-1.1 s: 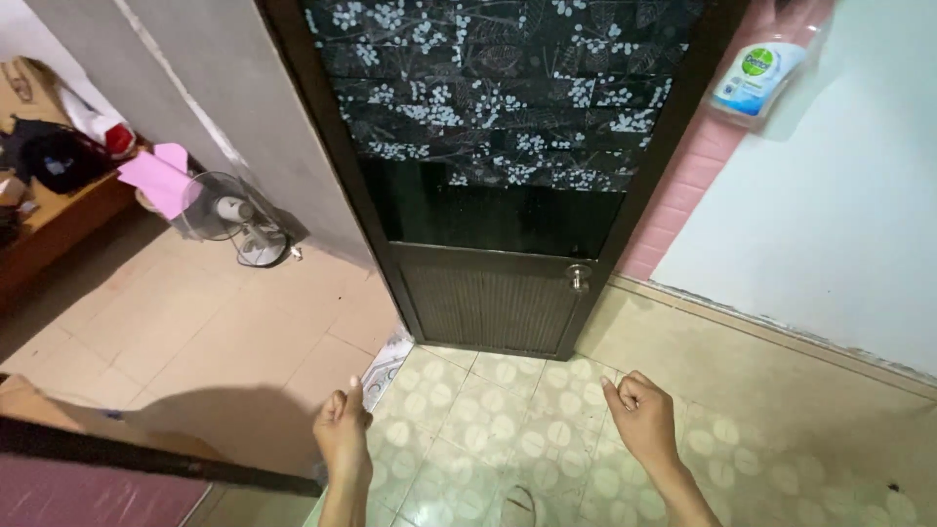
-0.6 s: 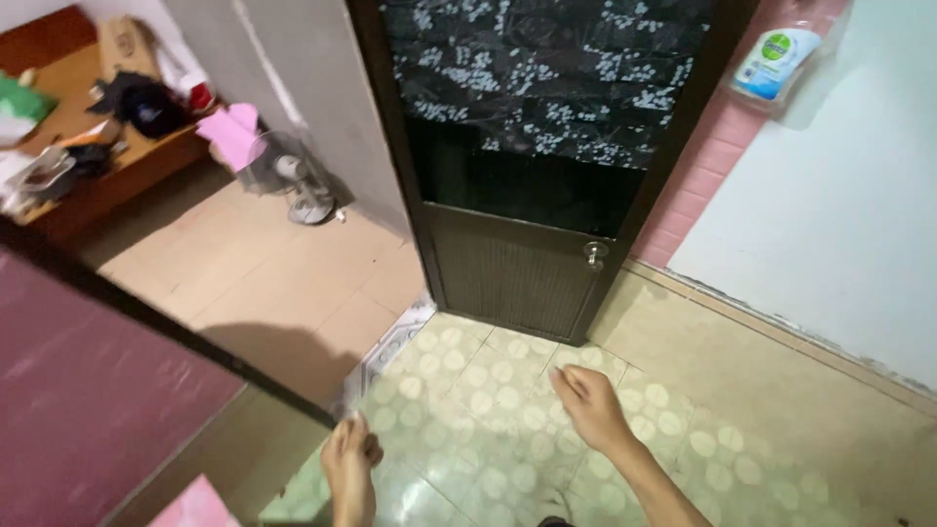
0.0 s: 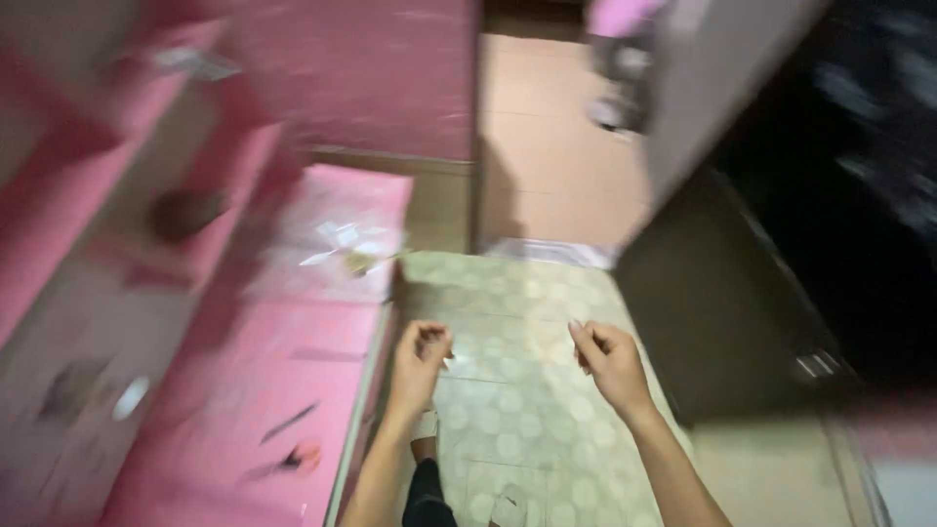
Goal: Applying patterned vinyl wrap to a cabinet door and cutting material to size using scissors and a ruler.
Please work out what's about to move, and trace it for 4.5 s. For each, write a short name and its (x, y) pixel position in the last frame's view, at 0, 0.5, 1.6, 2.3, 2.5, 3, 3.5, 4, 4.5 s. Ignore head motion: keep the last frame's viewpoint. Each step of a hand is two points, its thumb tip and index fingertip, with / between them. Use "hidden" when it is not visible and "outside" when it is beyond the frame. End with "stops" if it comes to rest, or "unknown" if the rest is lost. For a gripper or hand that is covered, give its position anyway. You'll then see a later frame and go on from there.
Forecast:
translucent floral vinyl offcut: hidden hidden (245, 325) (245, 325) (245, 325) (245, 325) (206, 334) (142, 382) (25, 485)
left hand: (447, 330)/(440, 323) outside (277, 364)/(252, 356) (294, 304)/(282, 298) (262, 320)/(270, 307) (185, 385)/(167, 364) (217, 333)/(221, 323) (110, 386)/(115, 380) outside
right hand: (572, 319)/(574, 350) (358, 419)/(369, 431) (299, 391)/(282, 386) (302, 394)/(289, 387) (302, 388)/(288, 389) (301, 390)/(283, 389) (302, 389)/(283, 388) (301, 394)/(287, 395) (221, 403)/(216, 405)

